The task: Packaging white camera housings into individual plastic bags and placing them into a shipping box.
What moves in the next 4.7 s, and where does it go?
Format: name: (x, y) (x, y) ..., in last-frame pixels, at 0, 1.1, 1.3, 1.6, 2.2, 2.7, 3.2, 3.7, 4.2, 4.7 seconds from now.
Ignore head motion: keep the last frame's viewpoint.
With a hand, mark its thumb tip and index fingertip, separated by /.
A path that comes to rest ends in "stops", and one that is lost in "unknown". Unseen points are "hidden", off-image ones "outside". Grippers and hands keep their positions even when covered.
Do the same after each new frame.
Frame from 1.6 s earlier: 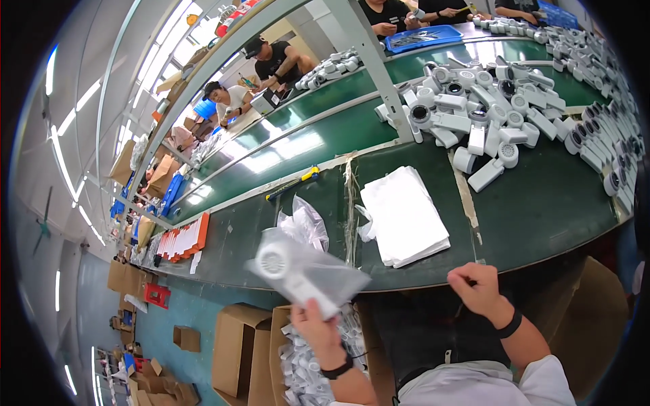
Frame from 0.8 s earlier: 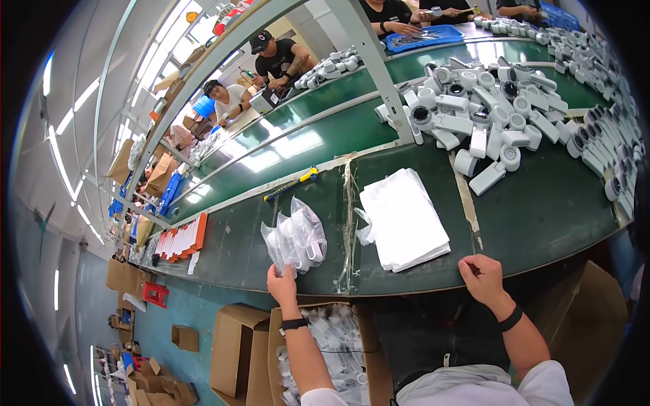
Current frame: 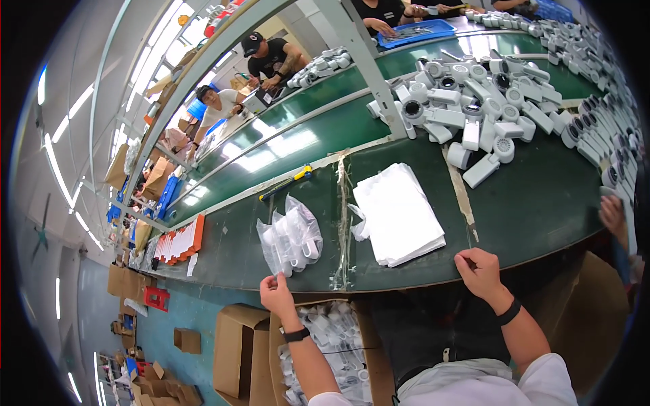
white housing with handle: hidden (520, 219) (520, 219) (516, 222) (512, 221) (469, 227) (467, 230) (452, 213) (472, 217) (453, 281)
clear plastic bag: hidden hidden hidden hidden hidden (397, 218) (398, 219) (405, 227) (414, 230) (418, 231)
left hand: (280, 273)/(276, 276) (356, 256)/(352, 268) (360, 252)/(355, 264) (358, 250)/(355, 260) (405, 249)/(404, 244) (398, 241)/(397, 237) (394, 229)/(390, 224) (425, 250)/(424, 247) (408, 237)/(408, 237) (430, 244)/(431, 240)
right hand: (459, 257)/(460, 257) (455, 255)/(456, 252) (474, 255)/(476, 246) (540, 220)/(530, 201) (513, 254)/(516, 235) (466, 254)/(467, 238) (464, 257)/(466, 240) (437, 249)/(448, 226) (457, 249)/(470, 228) (469, 293)/(458, 249)

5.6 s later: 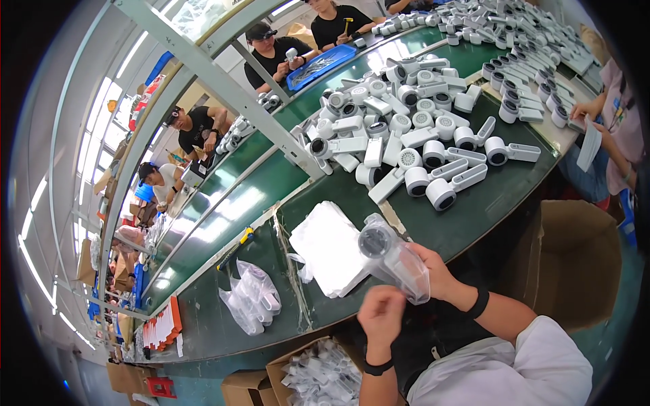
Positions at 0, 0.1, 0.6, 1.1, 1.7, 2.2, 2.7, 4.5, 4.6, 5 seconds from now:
bagged white housing: (242, 311) (242, 311) (242, 311) (242, 311) (242, 311) (229, 295) (233, 296) hidden hidden hidden
bunch of bagged white housings: (256, 294) (256, 294) (256, 294) (256, 294) (256, 294) (249, 292) (250, 294) outside outside (284, 386)
white housing with handle: (387, 254) (383, 259) (345, 291) (248, 337) (236, 316) (230, 310) (232, 313) hidden hidden hidden
clear plastic bag: (395, 264) (391, 268) (358, 286) (257, 332) (234, 315) (228, 310) (230, 313) hidden hidden hidden
left hand: (398, 293)/(398, 292) (383, 288)/(379, 280) (367, 304)/(361, 281) (268, 350)/(258, 343) (245, 326)/(236, 328) (271, 293)/(248, 294) (267, 301)/(246, 301) outside outside (299, 388)/(299, 398)
right hand: (400, 269)/(395, 248) (396, 277)/(392, 256) (399, 264)/(396, 259) (395, 281)/(396, 278) (398, 275)/(400, 273) (397, 277)/(399, 276) (396, 278)/(398, 277) (405, 271)/(407, 270) (406, 270)/(408, 270) (416, 266)/(417, 265)

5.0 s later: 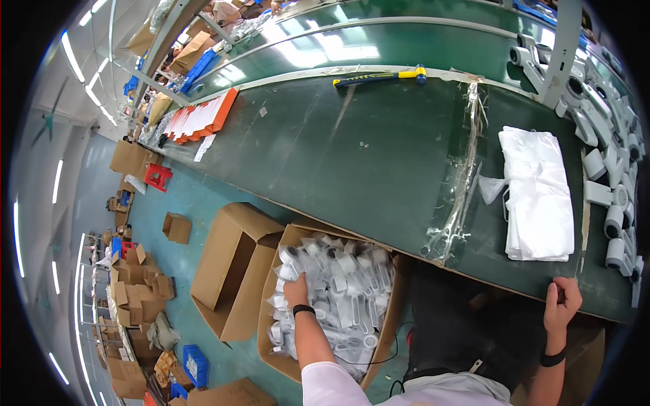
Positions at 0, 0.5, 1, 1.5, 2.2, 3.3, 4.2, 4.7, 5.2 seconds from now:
bunch of bagged white housings: (296, 266) (303, 252) (310, 257) (310, 257) (310, 257) (310, 257) hidden hidden hidden
white housing with handle: (620, 257) (620, 257) (620, 257) (620, 257) (620, 257) (620, 257) (620, 257) (603, 253) (583, 243)
left hand: (305, 273)/(294, 281) (305, 260)/(292, 265) (309, 324)/(294, 329) (367, 350)/(349, 352) (376, 350)/(370, 349) (377, 334)/(364, 330) (438, 221)/(437, 219) (450, 222)/(448, 220) (538, 239)/(534, 231)
right hand: (555, 283)/(556, 283) (558, 285)/(559, 284) (555, 279)/(555, 279) (551, 279)/(552, 279) (550, 281)/(552, 281) (550, 280)/(552, 281) (609, 280)/(619, 271) (601, 281)/(609, 271) (579, 271)/(574, 263)

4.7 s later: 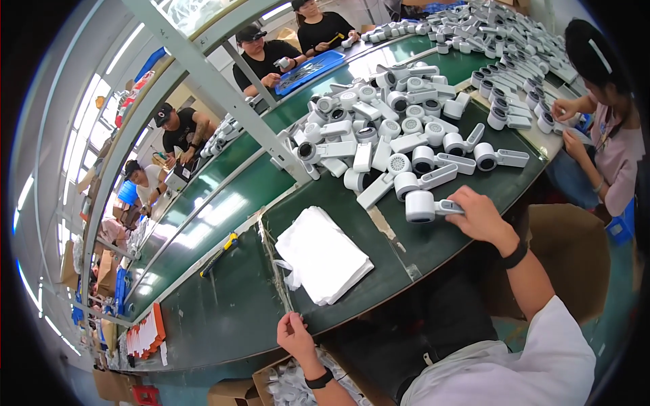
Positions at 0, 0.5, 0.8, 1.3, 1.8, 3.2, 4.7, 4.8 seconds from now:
white housing with handle: (430, 207) (393, 233) (392, 233) (391, 234) (393, 234) (391, 263) (388, 232) (392, 232)
clear plastic bag: hidden (327, 253) (327, 252) (325, 253) (325, 256) (327, 269) (341, 267) (342, 267)
left hand: (292, 313)/(294, 311) (348, 274)/(341, 272) (347, 273)/(341, 273) (333, 271)/(329, 267) (326, 274)/(325, 265) (337, 278)/(335, 275) (340, 280)/(342, 279) (343, 278)/(344, 275)
right hand: (451, 219)/(450, 205) (403, 252)/(401, 248) (404, 255)/(403, 248) (403, 256)/(401, 248) (403, 255)/(402, 248) (401, 293)/(399, 271) (386, 268)/(392, 245) (389, 268)/(394, 246)

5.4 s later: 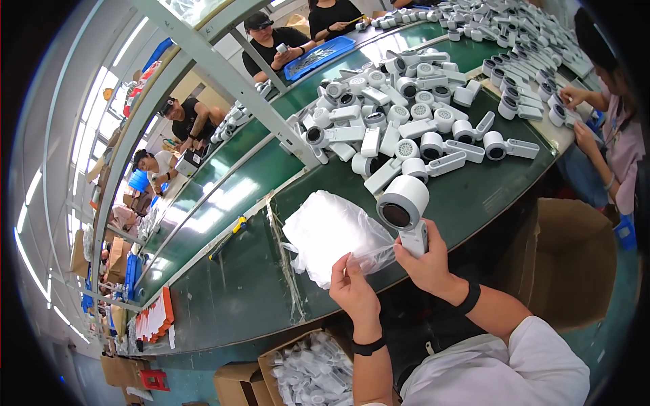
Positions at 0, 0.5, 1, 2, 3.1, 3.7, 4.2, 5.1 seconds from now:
white housing with handle: (406, 214) (403, 211) (431, 253) (401, 275) (382, 253) (379, 252) (355, 277) (314, 288)
clear plastic bag: (347, 244) (351, 246) (354, 248) (347, 251) (386, 254) (383, 253) (362, 277) (321, 283)
left hand: (348, 260)/(347, 254) (355, 256)/(357, 259) (366, 256)/(365, 257) (372, 271)/(372, 269) (418, 297)/(415, 292) (416, 295)/(413, 292) (376, 283)/(376, 267) (346, 298)/(342, 280)
right hand: (396, 246)/(406, 224) (395, 243)/(405, 220) (442, 279)/(434, 252) (430, 279)/(401, 259) (405, 263)/(401, 236) (401, 260)/(401, 247) (393, 270)/(391, 265) (361, 287)/(364, 284)

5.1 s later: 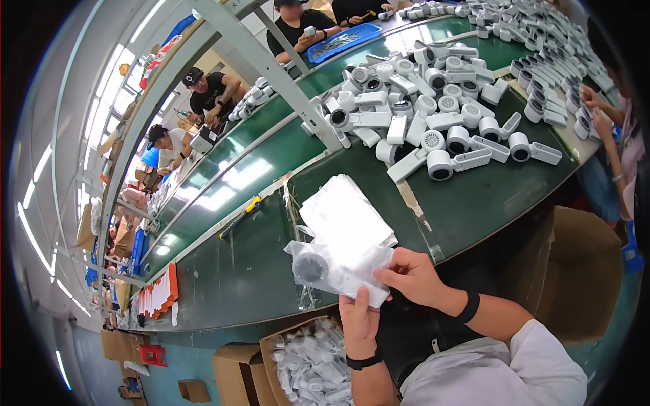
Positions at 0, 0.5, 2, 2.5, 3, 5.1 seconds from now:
white housing with handle: (331, 275) (338, 272) (316, 280) (266, 274) stops
clear plastic bag: (339, 270) (342, 271) (323, 280) (265, 274) stops
white housing with handle: (452, 163) (452, 163) (452, 163) (451, 165) (444, 187) (431, 217)
left hand: (361, 287)/(357, 268) (348, 292)/(363, 273) (339, 284)/(329, 271) (278, 286)/(264, 287) (342, 272)/(324, 255) (343, 255)/(341, 252)
right hand: (378, 278)/(381, 275) (384, 289)/(379, 280) (392, 284)/(391, 282) (467, 176)/(466, 151) (451, 202)/(449, 189) (437, 236)/(435, 219)

